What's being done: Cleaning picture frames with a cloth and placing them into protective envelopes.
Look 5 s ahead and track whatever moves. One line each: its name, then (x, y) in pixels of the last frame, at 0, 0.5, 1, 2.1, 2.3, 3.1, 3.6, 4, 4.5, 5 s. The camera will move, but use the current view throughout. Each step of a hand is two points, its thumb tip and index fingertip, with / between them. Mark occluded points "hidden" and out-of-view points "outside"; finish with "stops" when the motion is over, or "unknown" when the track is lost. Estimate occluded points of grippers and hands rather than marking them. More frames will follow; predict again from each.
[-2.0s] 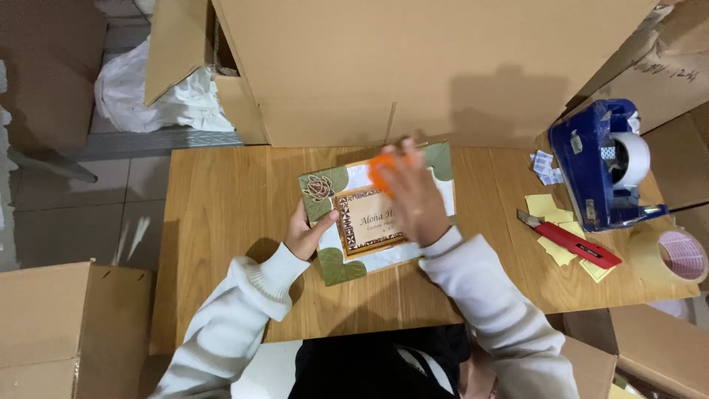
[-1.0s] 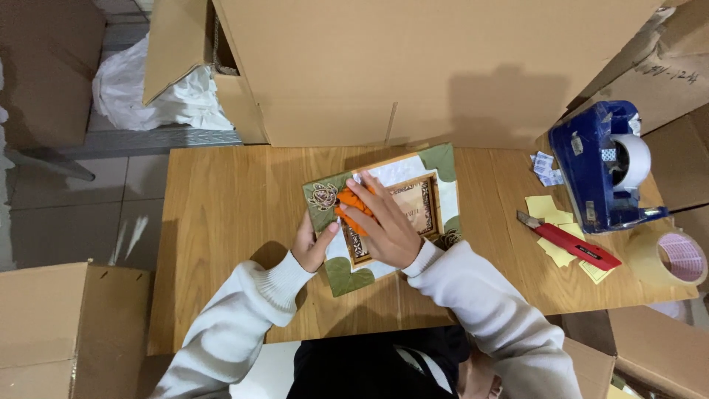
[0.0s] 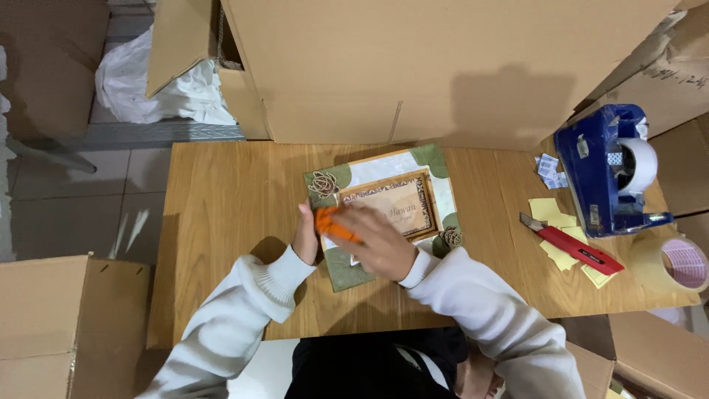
green and white picture frame: (383, 215) (384, 213) (364, 205) (359, 198) (360, 199) (363, 202) (362, 203) (371, 221) stops
orange cloth: (333, 224) (333, 241) (346, 269) (421, 232) (382, 243) (438, 165) (434, 188) (424, 177) (418, 226) (417, 198)
left hand: (297, 202)/(314, 191) (329, 198)/(321, 178) (307, 187)/(298, 171) (311, 189)/(293, 168) (311, 189)/(295, 168) (313, 189)/(298, 173) (316, 190)/(301, 170) (328, 194)/(321, 180) (327, 188)/(320, 179) (324, 190)/(314, 174)
right hand: (341, 244)/(322, 236) (350, 245)/(324, 238) (343, 285)/(346, 269) (416, 232)/(422, 223) (374, 249)/(378, 228) (440, 185)/(440, 164) (436, 208)/(435, 195) (425, 193)/(417, 179) (412, 231)/(410, 223) (415, 205)/(408, 195)

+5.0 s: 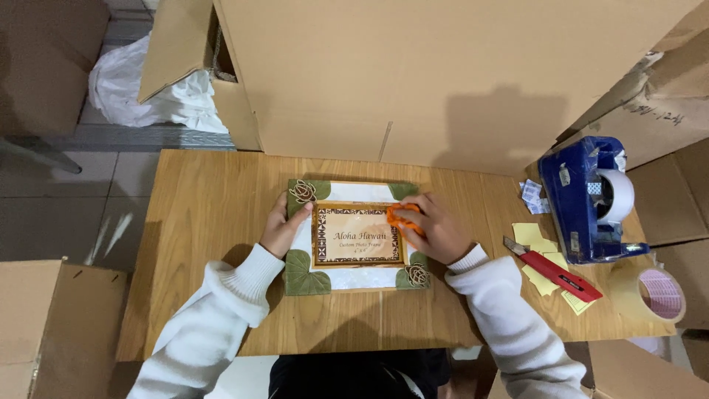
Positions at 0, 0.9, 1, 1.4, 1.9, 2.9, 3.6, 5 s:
green and white picture frame: (357, 235) (357, 236) (356, 236) (357, 237) (359, 236) (365, 246) stops
orange cloth: (403, 217) (411, 217) (414, 217) (431, 253) (421, 212) (425, 205) (431, 210) (443, 207)
left hand: (312, 204)/(303, 188) (313, 207)/(302, 189) (313, 208)/(302, 190) (315, 209)/(297, 186) (316, 212)/(294, 181) (318, 227)/(296, 186) stops
right hand: (402, 224)/(395, 214) (405, 225)/(404, 201) (409, 234)/(406, 205) (424, 256)/(412, 243) (412, 210)/(416, 177) (416, 212)/(407, 201) (427, 217)/(420, 208) (438, 207)/(433, 199)

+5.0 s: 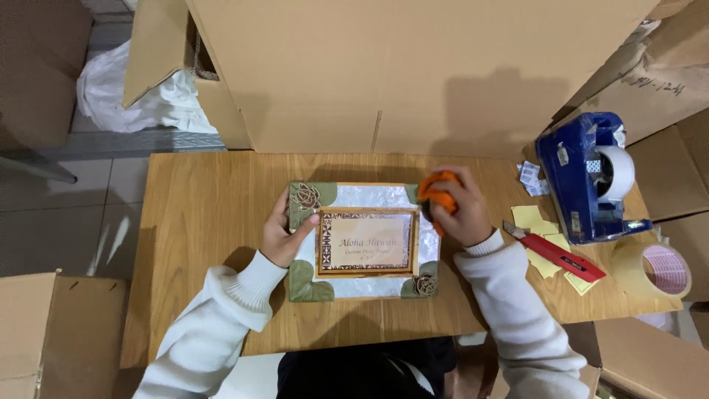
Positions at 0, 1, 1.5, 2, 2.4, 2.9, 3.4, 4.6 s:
orange cloth: (439, 196) (470, 187) (436, 205) (439, 199) (440, 197) (439, 201) (442, 203) (468, 192)
left hand: (316, 220)/(292, 184) (305, 216)/(287, 183) stops
right hand: (434, 196)/(428, 188) (478, 180)/(473, 162) (425, 213)/(422, 196) (431, 196)/(431, 181) (435, 193)/(439, 173) (431, 207)/(425, 188) (433, 208)/(428, 191) (459, 172)/(456, 184)

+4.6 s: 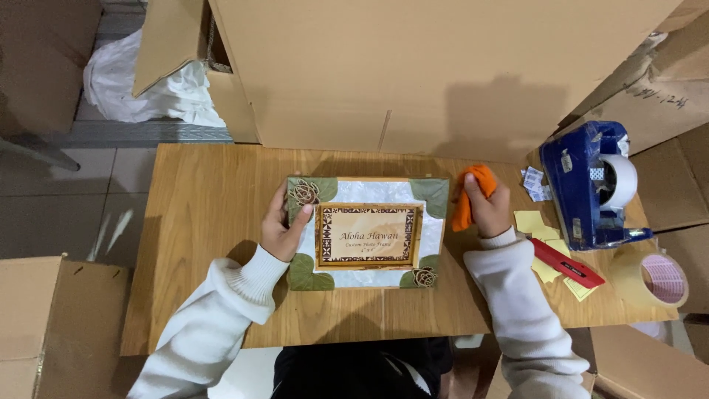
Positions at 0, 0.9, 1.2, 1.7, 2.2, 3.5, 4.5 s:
green and white picture frame: (367, 233) (306, 154) (306, 140) (311, 143) (306, 129) (307, 136) (309, 130)
orange cloth: (472, 193) (440, 209) (437, 210) stops
left hand: (307, 208)/(291, 176) (256, 149)/(205, 124) (253, 130)/(206, 107) (251, 133)/(211, 109) (253, 127)/(203, 106) (280, 165)/(265, 151) (277, 156)/(255, 127)
right hand: (464, 172)/(460, 184) (423, 187)/(436, 204) (423, 193)/(430, 206) (419, 195)/(424, 203) (417, 195)/(422, 203) stops

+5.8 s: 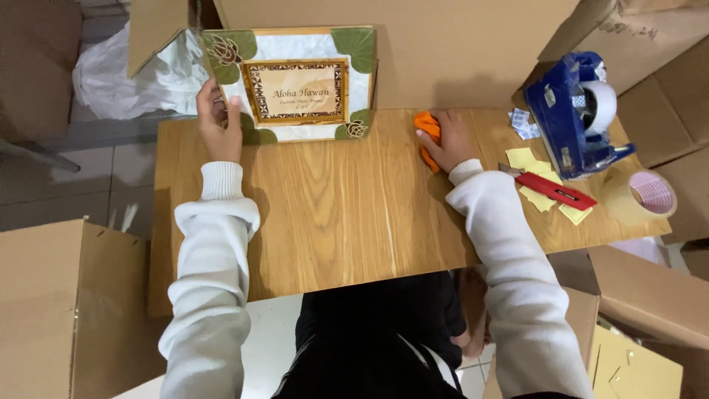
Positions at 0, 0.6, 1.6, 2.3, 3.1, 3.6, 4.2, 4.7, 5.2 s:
green and white picture frame: (631, 368) (631, 368) (631, 368) (631, 368) outside (609, 387) (619, 390) (660, 398) (592, 323)
left hand: (234, 99)/(212, 79) (231, 96)/(204, 75) (226, 99)/(207, 81) (223, 100)/(196, 86) (231, 104)/(223, 105) (209, 109)/(195, 101) (226, 113)/(214, 101) (230, 112)/(219, 101) (236, 120)/(229, 107)
right hand: (416, 134)/(430, 117) (424, 129)/(431, 116) (418, 142)/(427, 116) (531, 232)/(549, 222) outside (642, 377)/outside (656, 382)/outside outside unknown

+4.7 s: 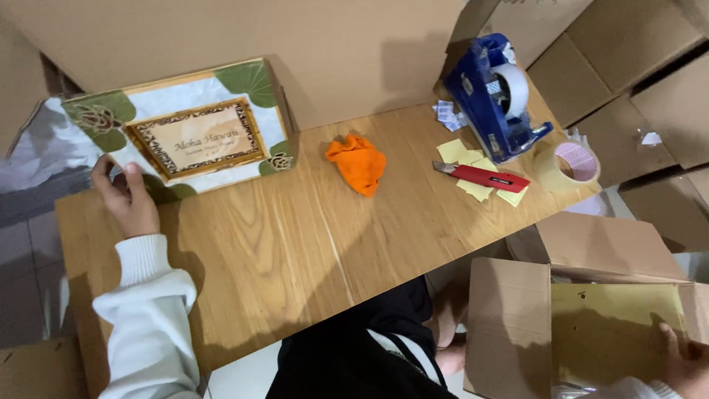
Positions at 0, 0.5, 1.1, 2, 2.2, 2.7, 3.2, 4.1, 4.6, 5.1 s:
orange cloth: (357, 163) (357, 163) (357, 163) (357, 163) (357, 163) (373, 147) (392, 146) (384, 178) (400, 186) (400, 179)
green and white picture frame: (616, 332) (552, 295) (374, 192) (310, 219) (299, 207) (298, 183) (308, 188) (320, 203) (319, 191) (313, 174)
left hand: (127, 166)/(111, 156) (125, 184)/(112, 170) (312, 246)/(311, 208) (301, 280)/(300, 217) (293, 249)/(306, 194) (229, 220)/(273, 201) (283, 217)/(292, 208) (261, 266)/(286, 222) (249, 221)/(261, 211) (242, 199)/(253, 194)

